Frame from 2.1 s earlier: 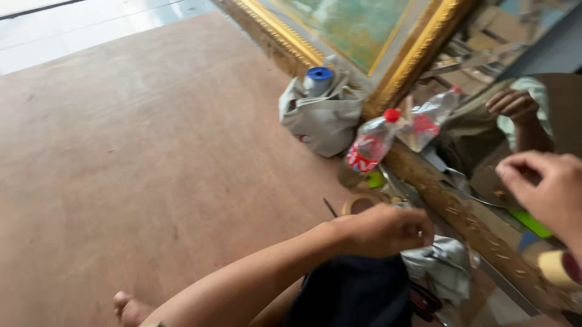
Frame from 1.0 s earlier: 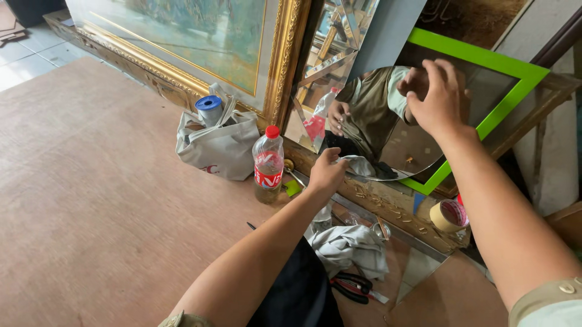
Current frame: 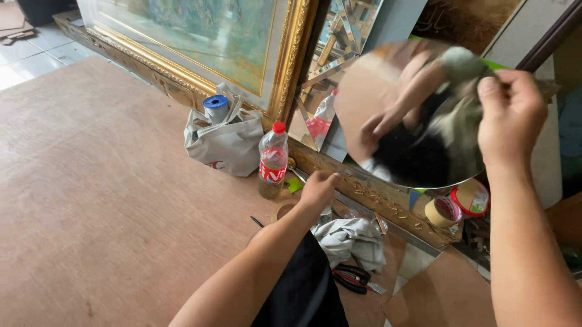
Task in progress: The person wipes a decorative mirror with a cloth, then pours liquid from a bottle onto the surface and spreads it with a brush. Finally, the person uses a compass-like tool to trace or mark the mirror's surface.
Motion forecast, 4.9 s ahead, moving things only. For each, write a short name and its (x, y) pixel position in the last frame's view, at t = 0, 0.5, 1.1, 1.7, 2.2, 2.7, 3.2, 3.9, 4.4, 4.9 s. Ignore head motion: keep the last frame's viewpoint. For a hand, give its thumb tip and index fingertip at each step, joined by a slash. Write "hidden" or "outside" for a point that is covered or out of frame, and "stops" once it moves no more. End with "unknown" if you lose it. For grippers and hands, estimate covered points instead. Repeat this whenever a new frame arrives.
round mirror: (414, 114) (239, 136) (284, 163) (205, 168) (18, 248) (87, 244) (95, 244) (80, 260) (80, 268) (78, 258)
light grey cloth: (350, 241) (350, 241) (350, 241) (333, 229) (186, 187) (190, 221) (135, 279) (199, 237) (166, 257) (151, 272)
left hand: (338, 174)/(332, 188) (186, 189)/(205, 173) (232, 182)/(251, 174) (125, 216)/(161, 190) outside (16, 272)/(46, 261) (28, 266)/(53, 258) outside/(26, 255) outside/(34, 259) outside
right hand: (488, 82)/(494, 76) (319, 140)/(320, 139) (344, 241)/(342, 207) (350, 179)/(330, 183) (186, 111)/(181, 125) (172, 197)/(179, 186) (51, 287)/(53, 276) (171, 209)/(176, 195) (101, 232)/(100, 228) (85, 254)/(80, 248)

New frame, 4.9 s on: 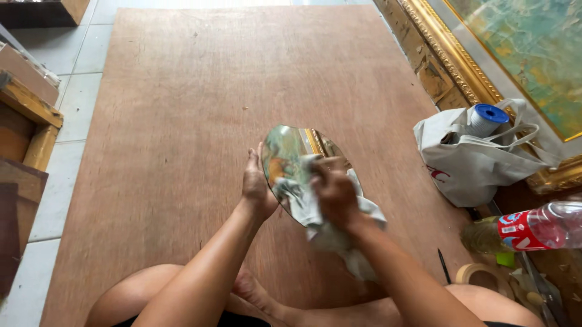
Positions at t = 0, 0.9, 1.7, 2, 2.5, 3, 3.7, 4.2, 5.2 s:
round mirror: (307, 174) (301, 186) (301, 189) (305, 185) (316, 179) (304, 183) stops
light grey cloth: (341, 227) (357, 211) (344, 206) (378, 218) (307, 199) (369, 211) (331, 234) (366, 237) (356, 225)
left hand: (249, 149)/(262, 140) (258, 161)/(256, 148) (253, 160)/(255, 147) (255, 158)/(259, 147) (259, 151)/(276, 146) (255, 153)/(260, 143) (259, 157)/(263, 148) (257, 153)/(264, 145) (252, 151)/(267, 141)
right hand: (316, 177)/(312, 168) (340, 157)/(343, 152) (319, 157)/(320, 148) (352, 180)/(353, 173) (268, 155)/(268, 146) (347, 168)/(349, 161) (297, 197)/(298, 188) (350, 185)/(355, 176) (358, 178)/(363, 170)

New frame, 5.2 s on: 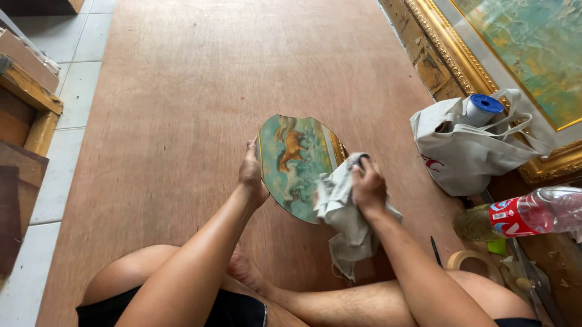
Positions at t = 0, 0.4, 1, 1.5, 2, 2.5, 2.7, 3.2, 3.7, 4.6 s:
round mirror: (303, 169) (311, 167) (302, 171) (304, 175) (313, 181) (321, 179) stops
light grey cloth: (353, 213) (302, 199) (345, 219) (381, 220) (364, 149) (297, 167) (225, 140) (142, 197) stops
plastic bottle with red label: (520, 216) (520, 216) (520, 216) (520, 216) (520, 216) (520, 216) (520, 216) (520, 216) (520, 216) (410, 189)
red bottle cap: outside outside outside outside outside outside outside outside outside (472, 156)
left hand: (250, 137)/(265, 127) (252, 143)/(269, 139) (255, 147)/(254, 140) (271, 147)/(259, 153) (279, 163)/(262, 168) (330, 170)/(303, 162) (237, 133)/(238, 143) (195, 135)/(202, 174) (355, 239)/(368, 189) (375, 233)/(359, 161)
right hand: (355, 167)/(361, 159) (260, 147)/(261, 145) (322, 167)/(324, 161) (404, 168)/(415, 161) (434, 155)/(424, 154) (320, 165)/(308, 164) (289, 154)/(275, 151) (350, 167)/(339, 161) (581, 188)/outside (409, 167)/(469, 146)

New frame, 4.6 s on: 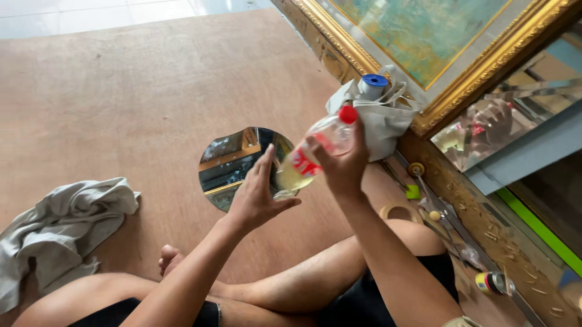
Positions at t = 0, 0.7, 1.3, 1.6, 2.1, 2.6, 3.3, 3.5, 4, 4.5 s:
plastic bottle with red label: (314, 154) (227, 173) (236, 172) (230, 175) (235, 171) (236, 171) (236, 173) (231, 170) (222, 171) (209, 163)
red bottle cap: (347, 114) (260, 143) (276, 145) (279, 154) (343, 171) (360, 181) stops
thin swab-tipped brush: (392, 173) (392, 173) (392, 173) (392, 173) hidden hidden (384, 165) (356, 146) (297, 128) (286, 129)
left hand: (300, 202)/(272, 143) (237, 191)/(229, 152) (237, 190)/(241, 150) (232, 192)/(240, 154) (239, 188)/(240, 151) (242, 188)/(241, 147) (240, 191)/(242, 149) (236, 188)/(236, 147) (227, 186)/(227, 148) (211, 181)/(215, 141)
right hand: (308, 136)/(347, 108) (265, 133)/(265, 137) (272, 146)/(282, 160) (282, 164)/(274, 149) (344, 171)/(343, 167) (379, 169)/(382, 164) (382, 172)/(386, 173) (369, 143)/(354, 140) (319, 116)/(315, 115) (325, 120)/(317, 122)

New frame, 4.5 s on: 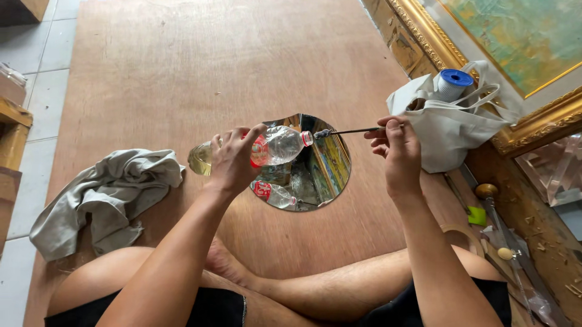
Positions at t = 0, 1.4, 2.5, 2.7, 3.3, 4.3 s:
plastic bottle with red label: (255, 149) (255, 152) (247, 145) (238, 140) (234, 135) (233, 130)
thin swab-tipped brush: (350, 132) (301, 161) (331, 137) (343, 135) (342, 185) (281, 171)
left hand: (254, 167)/(264, 127) (254, 167)/(274, 131) (251, 160)/(254, 120) (245, 152)/(237, 114) (249, 150)/(227, 109) (248, 145)/(225, 104)
right hand: (392, 122)/(382, 123) (321, 157)/(329, 167) (359, 143)/(358, 140) (372, 146)/(370, 143) (361, 197)/(361, 192) (293, 176)/(293, 177)

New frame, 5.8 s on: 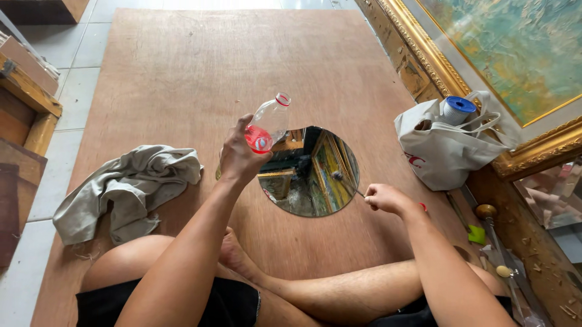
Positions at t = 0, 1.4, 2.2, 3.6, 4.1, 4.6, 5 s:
plastic bottle with red label: (256, 138) (255, 138) (254, 136) (269, 158) (271, 159) (271, 158) (270, 152)
thin swab-tipped brush: (353, 188) (359, 183) (293, 157) (347, 151) (312, 165) (330, 157) (352, 143)
left hand: (269, 153)/(252, 116) (268, 153)/(251, 115) (266, 151)/(249, 113) (270, 173)/(283, 137) (269, 172)/(288, 144) (270, 174)/(285, 141) (273, 165)/(278, 130)
right hand: (366, 202)/(369, 203) (373, 196)/(374, 199) (298, 168)/(300, 168) (370, 141)/(369, 151) (331, 168)/(330, 164) (352, 154)/(350, 153) (381, 144)/(375, 145)

